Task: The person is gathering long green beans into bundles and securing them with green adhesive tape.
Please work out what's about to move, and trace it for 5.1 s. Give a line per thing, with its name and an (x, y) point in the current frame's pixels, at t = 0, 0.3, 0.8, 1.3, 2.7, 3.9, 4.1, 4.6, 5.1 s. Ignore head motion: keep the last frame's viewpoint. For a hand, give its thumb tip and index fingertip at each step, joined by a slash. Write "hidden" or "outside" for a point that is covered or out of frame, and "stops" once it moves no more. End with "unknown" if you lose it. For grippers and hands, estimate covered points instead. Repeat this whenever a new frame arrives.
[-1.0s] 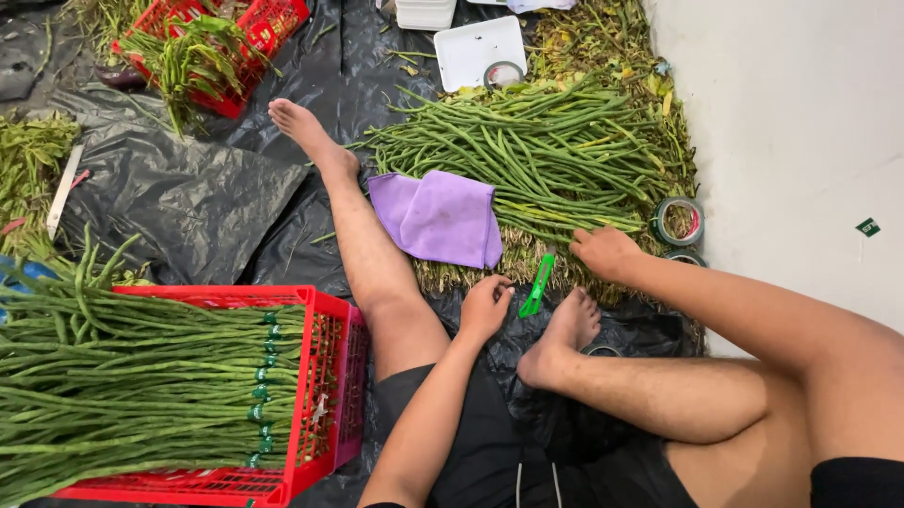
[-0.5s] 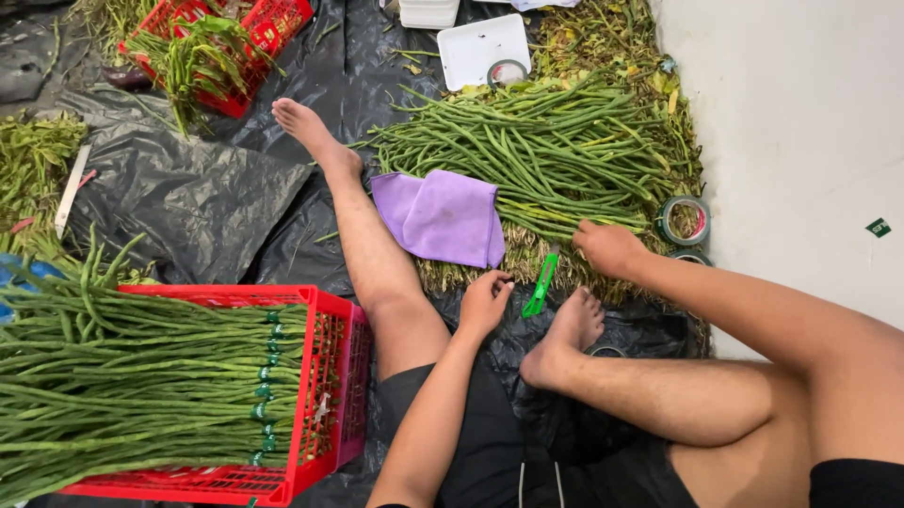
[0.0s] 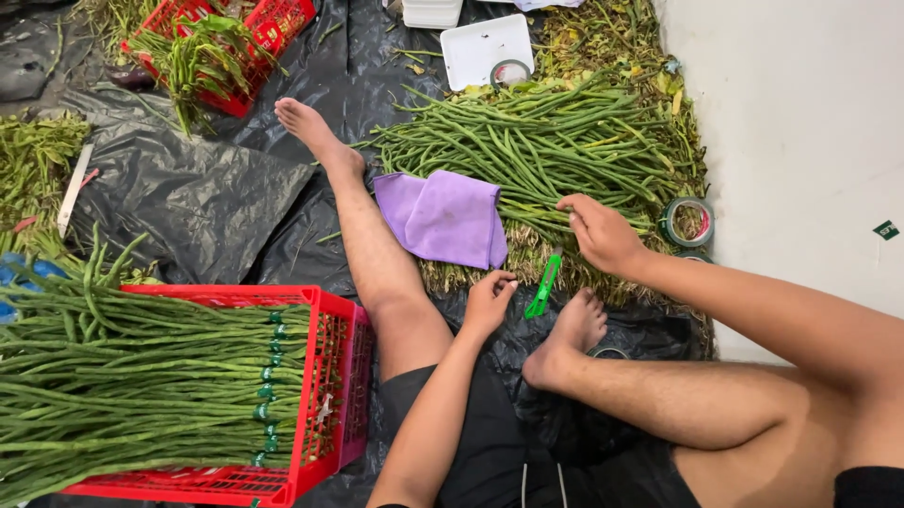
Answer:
purple cloth: (445, 219) (445, 219) (445, 219) (445, 219) (439, 237) (553, 292) (571, 318) (573, 318) (546, 312)
single long green bean: hidden hidden (496, 295) (499, 291) (510, 297) (490, 274) (495, 279) (537, 265) (504, 263)
left hand: (513, 286)/(514, 280) (495, 269)/(510, 261) (485, 273)/(495, 259) (492, 278)/(501, 263) (498, 280)/(505, 267) (501, 284)/(509, 279) (511, 287)/(518, 286) (545, 263)/(555, 254) (544, 270)/(552, 260)
right hand: (574, 216)/(560, 209) (547, 269)/(526, 252) (535, 353)/(538, 343) (555, 336)/(539, 327) (512, 283)/(494, 259) (573, 266)/(569, 206) (588, 292)/(578, 234) (617, 284)/(583, 255) (590, 321)/(596, 306)

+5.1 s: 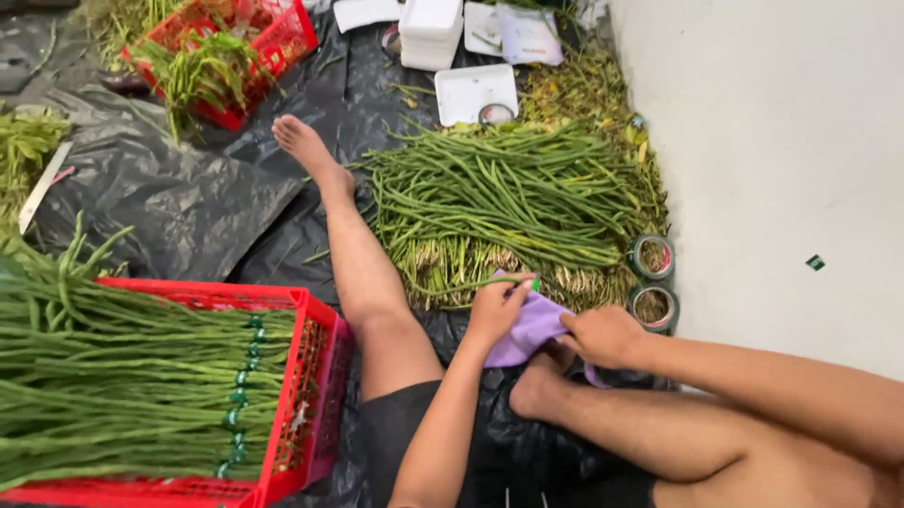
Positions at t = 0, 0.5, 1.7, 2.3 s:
purple cloth: (533, 325) (541, 329) (554, 320) (536, 313)
left hand: (528, 290)/(534, 280) (516, 284)/(528, 261) (535, 314)/(520, 298) (501, 281)/(504, 267)
right hand: (569, 339)/(573, 327) (607, 366)/(580, 323) (559, 305)/(567, 303) (539, 322)/(542, 324)

